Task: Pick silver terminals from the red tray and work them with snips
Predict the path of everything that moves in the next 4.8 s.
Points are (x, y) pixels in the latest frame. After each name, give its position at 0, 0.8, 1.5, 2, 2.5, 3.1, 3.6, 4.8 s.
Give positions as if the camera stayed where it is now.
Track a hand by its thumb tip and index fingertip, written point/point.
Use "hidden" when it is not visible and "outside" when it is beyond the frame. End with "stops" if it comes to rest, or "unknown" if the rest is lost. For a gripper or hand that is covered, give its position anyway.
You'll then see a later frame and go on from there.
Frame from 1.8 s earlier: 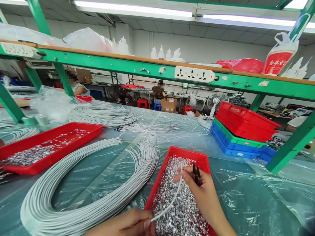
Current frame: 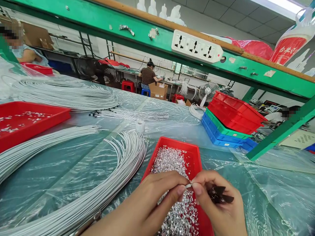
black snips: (218, 195) (201, 188) (198, 191) (199, 193) (199, 196) (215, 194) (215, 192) (213, 182)
left hand: (186, 190)/(197, 197) (178, 189)/(188, 189) (178, 187)/(187, 192) (177, 190)/(188, 188) (176, 188)/(191, 194) (181, 188)/(192, 196) (179, 188)/(191, 194) (182, 186)/(191, 193)
right hand: (192, 183)/(192, 190) (197, 192)/(182, 183) (188, 192)/(184, 181) (188, 199)/(187, 182) (189, 197)/(188, 182) (189, 195)/(190, 192) (188, 191)/(190, 193) (185, 197)/(199, 190)

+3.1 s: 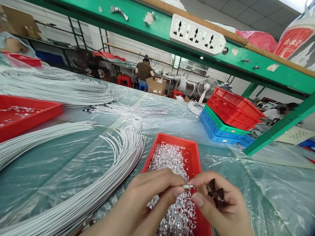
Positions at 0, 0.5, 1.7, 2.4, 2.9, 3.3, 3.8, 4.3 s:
black snips: (215, 193) (216, 191) (213, 181) (213, 179) (212, 180) (215, 183) (215, 182) (216, 180)
white cable: (186, 187) (187, 188) (189, 185) (189, 185) (188, 187) (188, 186) (189, 183) (187, 180)
left hand: (179, 187)/(191, 196) (177, 187)/(190, 193) (181, 184)/(190, 192) (184, 187)/(186, 204) (183, 188)/(183, 206) (185, 184)/(181, 205) (190, 179)/(187, 201) (190, 174)/(189, 197)
right hand: (188, 194)/(189, 191) (187, 190)/(189, 192) (183, 196)/(199, 189) (185, 194)/(197, 191) (186, 192)/(197, 192) (190, 186)/(190, 186) (187, 183)/(190, 187) (194, 178)/(194, 183)

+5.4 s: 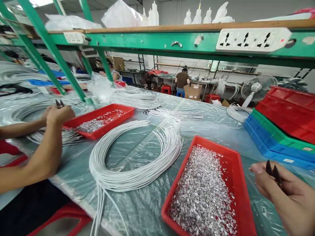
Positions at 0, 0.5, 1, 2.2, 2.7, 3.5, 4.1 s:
black snips: hidden (266, 175) (266, 175) (263, 183) (268, 195) (268, 199) (245, 184)

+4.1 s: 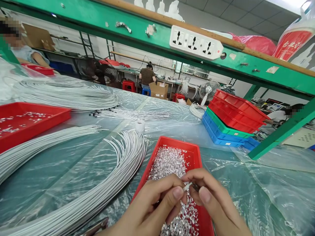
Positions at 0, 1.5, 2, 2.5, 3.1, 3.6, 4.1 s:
black snips: (196, 186) hidden (212, 188) (213, 187) (211, 184) (209, 181) (212, 183)
white cable: (187, 187) (179, 188) (189, 192) (187, 194) (189, 191) (188, 185) (189, 185)
left hand: (183, 184)/(177, 213) (177, 185)/(174, 209) (189, 189)/(181, 213) (189, 194)/(181, 209) (190, 188)/(184, 209) (188, 181)/(180, 203) (187, 181)/(182, 200)
right hand: (196, 187)/(182, 181) (190, 172)/(183, 167) (187, 191)/(188, 192) (188, 196)/(190, 197) (182, 195)/(190, 198) (184, 190)/(188, 193) (186, 185)/(189, 190)

